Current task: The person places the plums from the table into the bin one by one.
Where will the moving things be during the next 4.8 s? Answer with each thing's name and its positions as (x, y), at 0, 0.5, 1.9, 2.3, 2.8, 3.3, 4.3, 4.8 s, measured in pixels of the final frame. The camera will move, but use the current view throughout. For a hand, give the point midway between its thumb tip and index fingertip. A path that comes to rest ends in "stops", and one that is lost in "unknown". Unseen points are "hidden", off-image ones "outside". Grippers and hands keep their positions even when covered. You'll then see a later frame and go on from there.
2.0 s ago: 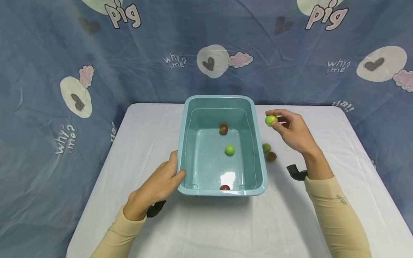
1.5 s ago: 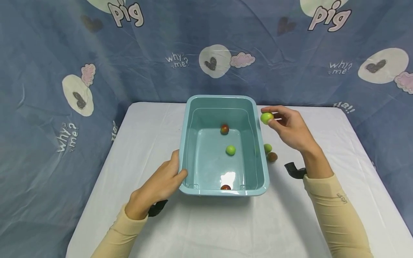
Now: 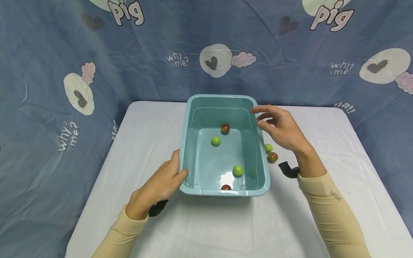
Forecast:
right hand: (249, 116) (252, 116) (267, 125) (268, 129) (268, 133) (266, 139) (264, 152) (267, 149)

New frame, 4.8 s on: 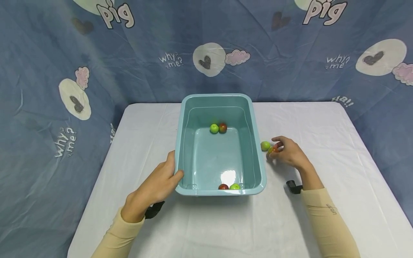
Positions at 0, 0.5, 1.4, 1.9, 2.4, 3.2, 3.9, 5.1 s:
red and yellow-green plum: (273, 150) (274, 143) (275, 129) (268, 125) (255, 121) (241, 122) (208, 154) (208, 154)
right hand: (264, 147) (265, 141) (266, 127) (261, 123) (250, 120) (239, 122) (239, 123) (259, 131)

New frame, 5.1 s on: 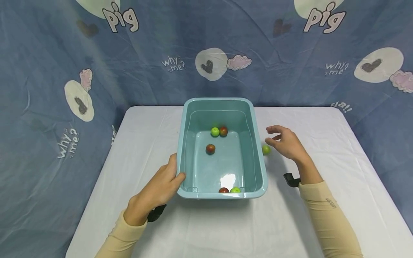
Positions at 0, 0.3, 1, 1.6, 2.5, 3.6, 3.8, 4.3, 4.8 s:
green plum: (266, 150) (266, 150) (266, 150) (266, 149) (267, 150) (273, 138) (274, 135) (274, 129) (265, 127)
right hand: (259, 134) (258, 138) (256, 143) (254, 146) (257, 147) (263, 135) (263, 132) (263, 125) (255, 121)

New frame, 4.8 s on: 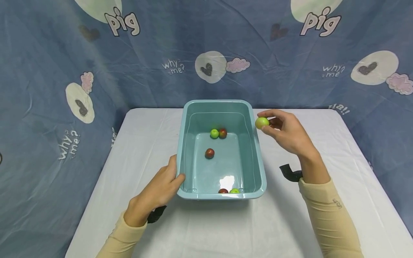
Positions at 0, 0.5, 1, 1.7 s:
green plum: (262, 123) (251, 124) (222, 156) (222, 156)
right hand: (254, 122) (245, 122) (241, 125) (243, 126)

